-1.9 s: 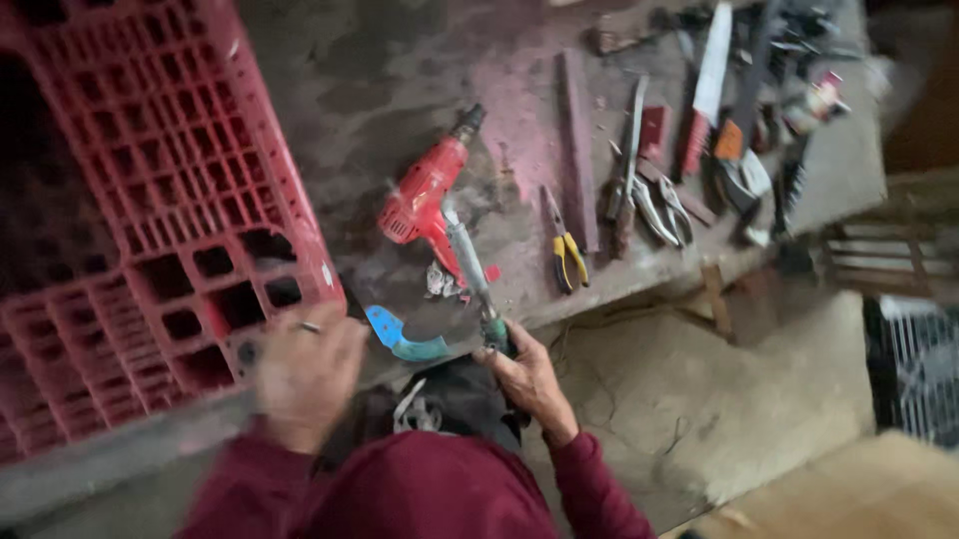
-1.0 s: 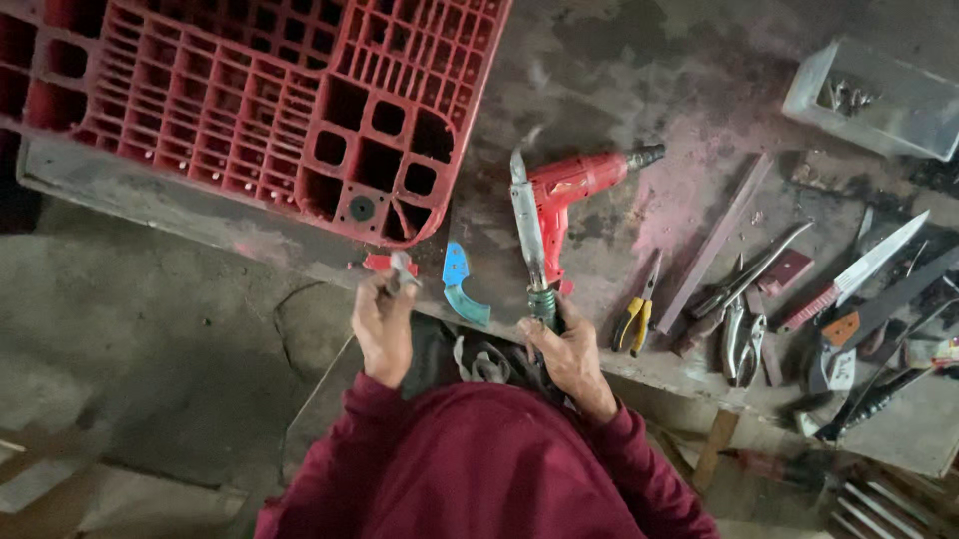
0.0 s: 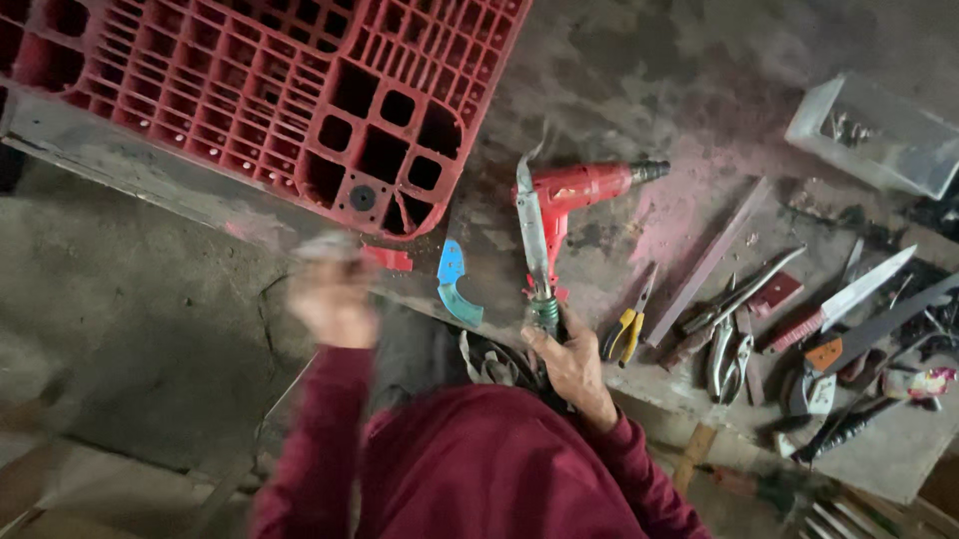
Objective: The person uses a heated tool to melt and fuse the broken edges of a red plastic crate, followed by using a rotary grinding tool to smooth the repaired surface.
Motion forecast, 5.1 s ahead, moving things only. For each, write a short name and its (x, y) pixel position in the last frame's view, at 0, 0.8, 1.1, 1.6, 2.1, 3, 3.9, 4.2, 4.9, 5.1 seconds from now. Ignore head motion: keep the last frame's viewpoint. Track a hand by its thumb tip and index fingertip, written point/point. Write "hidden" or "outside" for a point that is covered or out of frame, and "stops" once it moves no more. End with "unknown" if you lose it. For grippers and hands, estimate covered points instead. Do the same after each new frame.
soldering iron with green and black handle: (541, 293) (761, 358) (817, 341) (848, 337) (876, 327) (549, 278) (529, 332) (522, 343) (429, 355) (411, 337)
small crumpled gray-white rag: (328, 249) (676, 372) (758, 325) (893, 184) (903, 225) (421, 184) (400, 135) stops
left hand: (327, 251)/(330, 245) (676, 382)/(695, 361) (763, 326)/(781, 308) (887, 201)/(882, 196) (945, 220)/outside (406, 190)/(417, 159) (318, 215)/(309, 192) (329, 208)/(324, 189) (322, 182)/(318, 167) (325, 183)/(321, 168)
right hand: (530, 332)/(532, 313) (724, 385)/(736, 359) (780, 352)/(770, 346) (808, 358)/(799, 339) (831, 344)/(809, 340) (521, 317)/(534, 287) (548, 373)/(551, 319) (559, 384)/(549, 332) (449, 424)/(437, 390) (421, 428)/(400, 349)

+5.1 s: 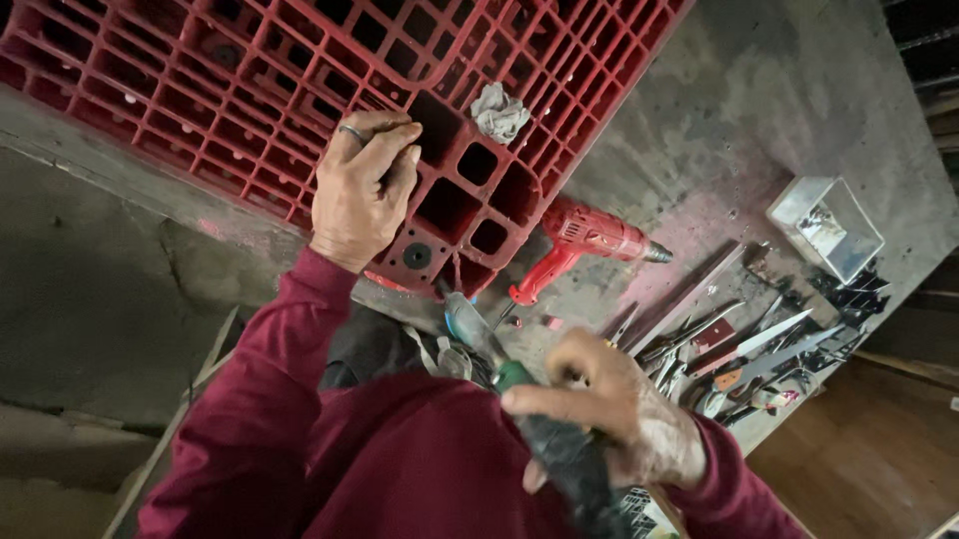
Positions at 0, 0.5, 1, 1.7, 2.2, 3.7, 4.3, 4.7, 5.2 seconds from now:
soldering iron with green and black handle: (518, 386) (578, 336) (584, 331) (571, 300) (591, 308) (576, 283) (573, 273) (615, 288) (562, 296)
left hand: (412, 150)/(415, 131) (414, 152)/(415, 132) (414, 149)/(414, 129) (414, 151)/(414, 131) (417, 152)/(417, 132) (424, 237)/(420, 238) (503, 441)/(500, 439) (385, 391)/(404, 380) (346, 326)/(349, 313)
right hand: (529, 486)/(514, 402) (597, 374)/(599, 333) (601, 356)/(600, 328) (543, 312)/(560, 298) (604, 339)/(609, 311) (515, 288)/(540, 271) (486, 268)/(521, 262) (551, 287)/(576, 270) (507, 289)/(539, 290)

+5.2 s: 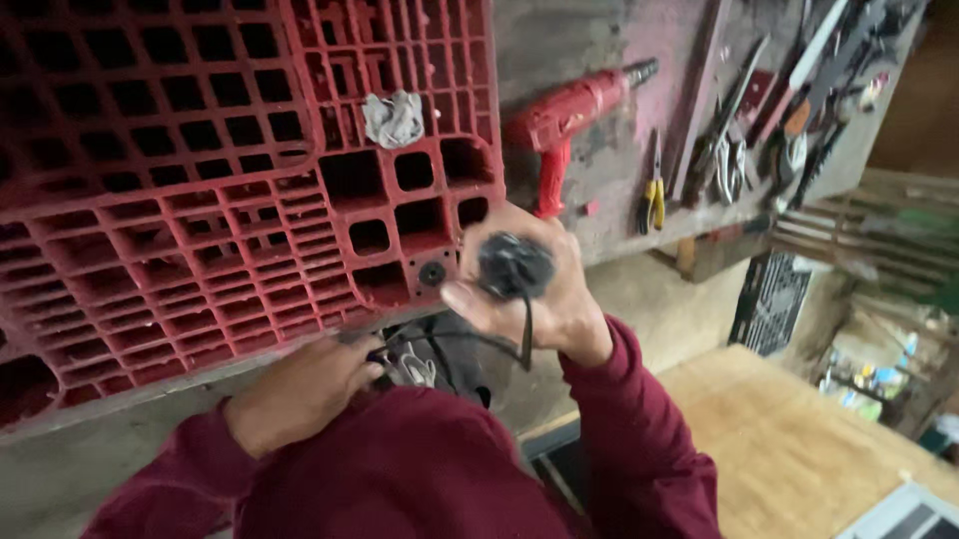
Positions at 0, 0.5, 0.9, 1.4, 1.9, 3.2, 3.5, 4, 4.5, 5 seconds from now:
soldering iron with green and black handle: (509, 266) (472, 269) (453, 271) (484, 256) (461, 278) (467, 247) (430, 281) (558, 301) (466, 310) (364, 301)
left hand: (378, 371)/(380, 353) (388, 302)/(388, 280) (375, 281)/(377, 259) (376, 281)/(375, 257) (374, 278)/(374, 257) (374, 276)/(375, 254) (374, 278)/(378, 256) (374, 273)/(374, 252) (378, 265)/(376, 245) (369, 283)/(379, 273)
right hand: (454, 294)/(483, 276) (412, 285)/(446, 264) (407, 295)/(430, 266) (429, 265)/(464, 253) (400, 289)/(439, 269) (416, 265)/(446, 249) (401, 320)/(414, 286) (505, 315)/(514, 285) (447, 355)/(448, 305) (366, 343)/(356, 316)

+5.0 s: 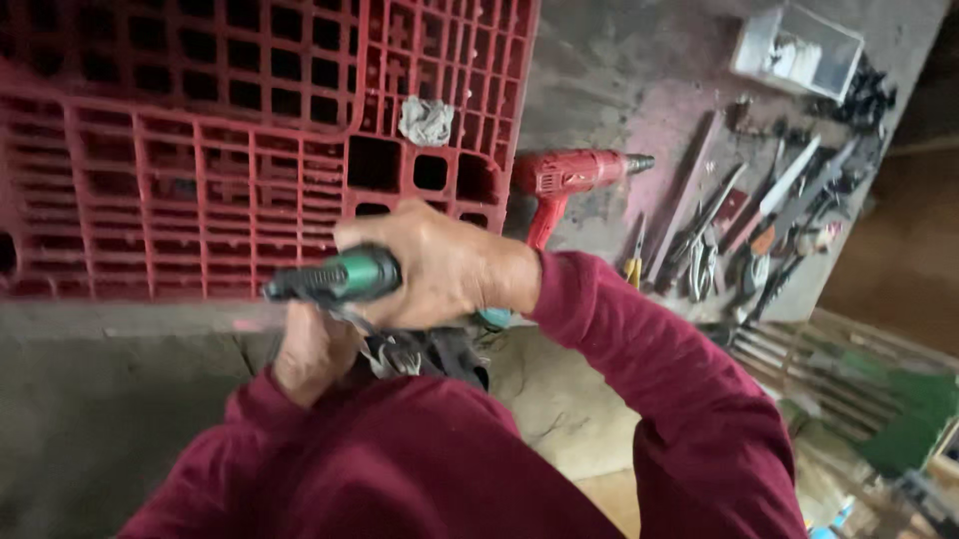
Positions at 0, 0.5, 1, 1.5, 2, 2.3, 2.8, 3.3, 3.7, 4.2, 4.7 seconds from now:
soldering iron with green and black handle: (360, 274) (341, 283) (346, 288) (358, 286) (353, 298) (359, 288) (368, 295) (369, 283) (378, 293) (393, 286) (348, 315)
left hand: (354, 277)/(365, 270) (454, 319)/(454, 306) (451, 302)/(422, 272) (438, 272)/(371, 225) (429, 264)/(359, 225) (409, 274)/(342, 229) (400, 243)/(375, 200) (395, 235)/(381, 217) (393, 229)/(379, 227) (388, 223)/(380, 239) (392, 226)/(380, 235)
right hand: (352, 315)/(349, 287) (347, 328)/(345, 296) (360, 326)/(353, 303) (351, 336)/(335, 301) (354, 340)/(348, 321) (361, 332)/(368, 309) (362, 342)/(359, 314) (361, 339)/(348, 309) (381, 334)/(374, 312) (373, 336)/(382, 306) (335, 364)/(337, 335)

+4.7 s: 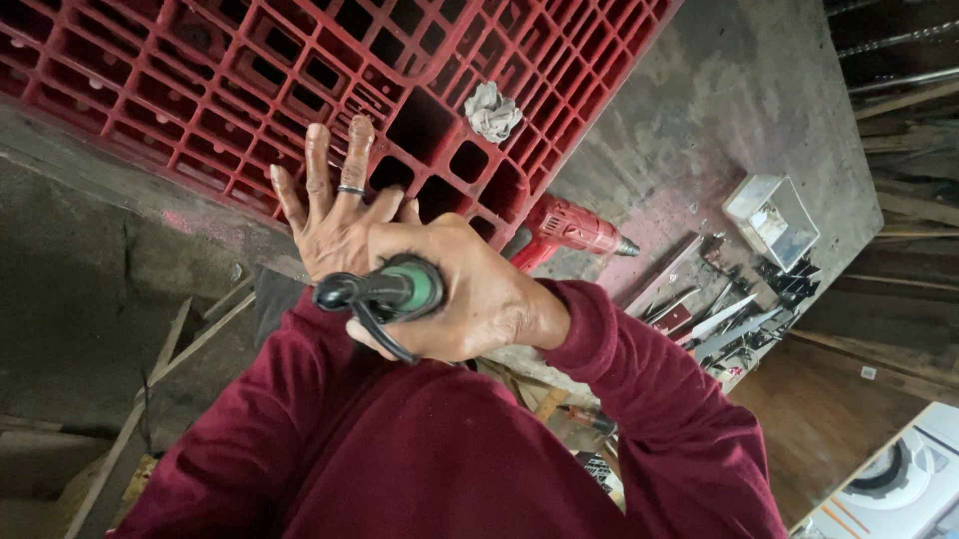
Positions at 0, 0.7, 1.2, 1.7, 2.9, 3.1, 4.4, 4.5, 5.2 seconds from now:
soldering iron with green and black handle: (399, 289) (471, 236) (475, 208) (464, 210) (364, 283) (363, 272) (393, 274) (396, 271) (420, 251)
right hand: (366, 337)/(374, 305) (455, 317)/(433, 250) (438, 262)/(445, 232) (429, 277)/(432, 243) (356, 333)/(325, 291) (354, 327)/(331, 296) (384, 322)/(356, 287) (380, 320)/(348, 281) (400, 296)/(379, 263)

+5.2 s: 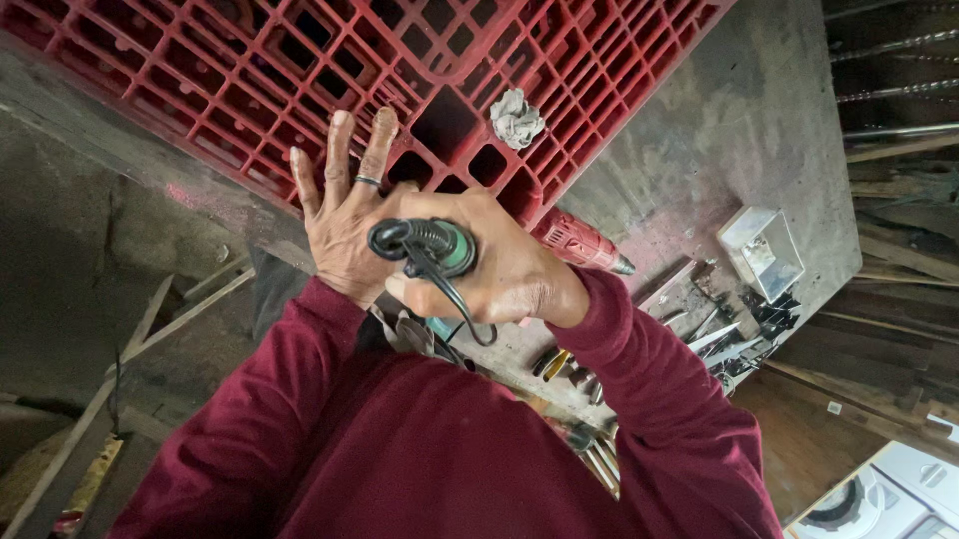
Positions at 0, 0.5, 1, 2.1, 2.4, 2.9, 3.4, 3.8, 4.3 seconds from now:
soldering iron with green and black handle: (437, 249) (386, 287) (379, 289) (403, 269) (416, 264) (440, 273) (429, 282) (461, 266) (448, 294)
right hand: (415, 291)/(394, 256) (368, 330)/(366, 305) (369, 331)/(371, 305) (376, 317)/(359, 282) (381, 307)/(361, 269) (408, 311)/(434, 284) (396, 328)/(421, 293) (432, 306)/(449, 280) (402, 328)/(438, 297)

